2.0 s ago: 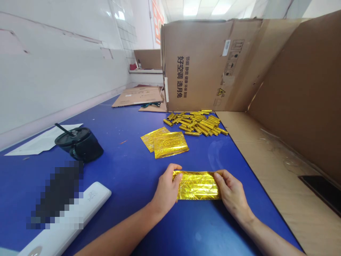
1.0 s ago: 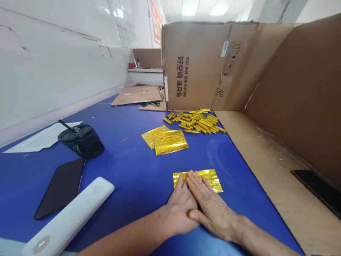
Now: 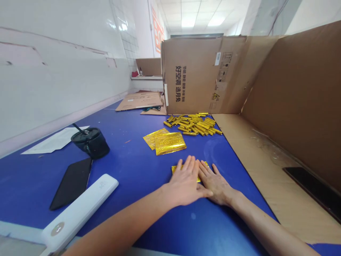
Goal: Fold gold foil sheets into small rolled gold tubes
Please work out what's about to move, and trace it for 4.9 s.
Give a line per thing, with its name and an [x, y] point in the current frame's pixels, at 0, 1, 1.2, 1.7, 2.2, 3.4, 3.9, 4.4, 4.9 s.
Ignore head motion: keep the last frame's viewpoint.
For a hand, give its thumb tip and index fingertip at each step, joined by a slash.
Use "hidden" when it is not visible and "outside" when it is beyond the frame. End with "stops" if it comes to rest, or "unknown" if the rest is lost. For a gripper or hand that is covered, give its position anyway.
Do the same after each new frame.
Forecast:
left hand: [212, 193]/[199, 161] [196, 196]/[192, 168] [182, 174]/[188, 168] [178, 168]/[180, 160] [202, 196]/[193, 168] [224, 193]/[211, 163] [198, 200]/[192, 170] [200, 201]/[196, 169] [190, 191]/[181, 166]
right hand: [195, 184]/[193, 166] [207, 175]/[200, 173] [206, 168]/[202, 172] [201, 160]/[199, 163] [202, 160]/[201, 159] [196, 186]/[191, 167] [201, 181]/[205, 164] [185, 180]/[186, 163] [191, 179]/[192, 162]

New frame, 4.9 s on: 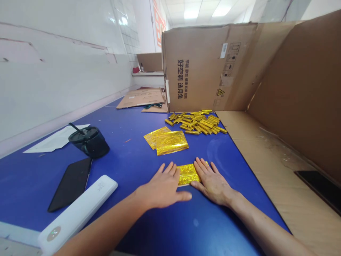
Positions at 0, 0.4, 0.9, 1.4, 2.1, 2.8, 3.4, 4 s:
gold foil sheet with tan paper backing: [190, 174] [192, 172] [194, 173] [192, 173] [194, 171] [194, 170] [193, 169] [192, 165]
left hand: [192, 196]/[183, 167] [209, 193]/[202, 164] [197, 201]/[190, 170] [197, 200]/[190, 169] [219, 197]/[209, 165] [197, 194]/[194, 168] [193, 184]/[192, 167] [188, 168]/[187, 150]
right hand: [193, 181]/[194, 163] [195, 182]/[195, 163] [205, 167]/[211, 154] [196, 185]/[196, 166] [200, 183]/[200, 165] [183, 187]/[184, 165] [207, 177]/[201, 165] [208, 166]/[206, 170]

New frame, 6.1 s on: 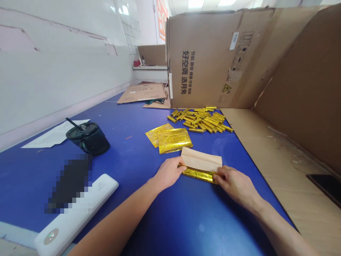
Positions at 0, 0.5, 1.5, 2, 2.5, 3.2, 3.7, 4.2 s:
gold foil sheet with tan paper backing: [201, 166] [200, 165] [200, 165] [201, 164] [202, 167] [203, 169] [202, 169] [209, 174]
left hand: [184, 168]/[184, 169] [184, 167]/[183, 167] [184, 167]/[184, 165] [184, 167]/[184, 163] [185, 167]/[184, 163] [205, 183]/[205, 171] unknown
right hand: [217, 174]/[220, 182] [217, 175]/[220, 180] [217, 176]/[216, 176] [209, 185]/[194, 178] [192, 208]/[188, 179] [195, 223]/[194, 184] [201, 226]/[197, 185] [183, 238]/[189, 193]

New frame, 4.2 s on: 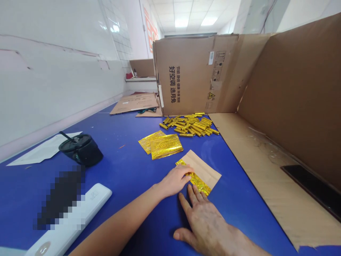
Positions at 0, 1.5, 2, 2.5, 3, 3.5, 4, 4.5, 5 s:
gold foil sheet with tan paper backing: [198, 174] [198, 175] [197, 176] [197, 177] [190, 176] [190, 176] [191, 176] stops
left hand: [190, 177]/[196, 172] [191, 179]/[190, 166] unknown
right hand: [174, 235]/[180, 194] [186, 238]/[184, 197] [196, 246]/[189, 211] [181, 160]/[178, 159] [193, 169]/[197, 163] [190, 182]/[190, 167] [194, 182]/[191, 168] [191, 186]/[190, 167] [197, 182]/[198, 164]

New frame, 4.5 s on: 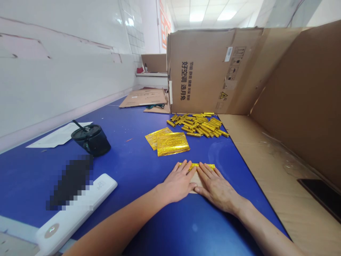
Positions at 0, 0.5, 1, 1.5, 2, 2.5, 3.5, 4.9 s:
left hand: [197, 184]/[196, 167] [200, 189]/[196, 167] [194, 199]/[189, 168] [191, 197]/[189, 170] [189, 182]/[188, 170] [188, 171]/[188, 171] [185, 174]/[186, 173] [181, 177]/[189, 171]
right hand: [196, 188]/[196, 168] [203, 184]/[204, 166] unknown

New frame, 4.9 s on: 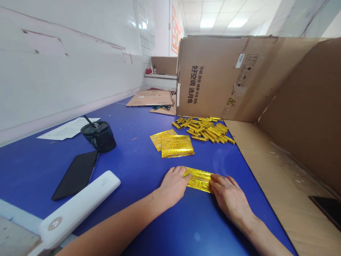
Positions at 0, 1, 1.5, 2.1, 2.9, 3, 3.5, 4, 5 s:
left hand: [184, 181]/[192, 176] [218, 226]/[212, 185] [202, 196]/[201, 178] [203, 194]/[205, 177] [204, 195]/[204, 179] [205, 197]/[205, 179] [208, 204]/[208, 183] outside/[219, 203] outside/[216, 213]
right hand: [215, 186]/[208, 185] [202, 206]/[209, 182] [197, 216]/[204, 189] [193, 235]/[193, 201] [198, 175]/[194, 166] [198, 174]/[194, 167] [190, 174]/[184, 168] [190, 172]/[184, 167] [193, 186]/[188, 167]

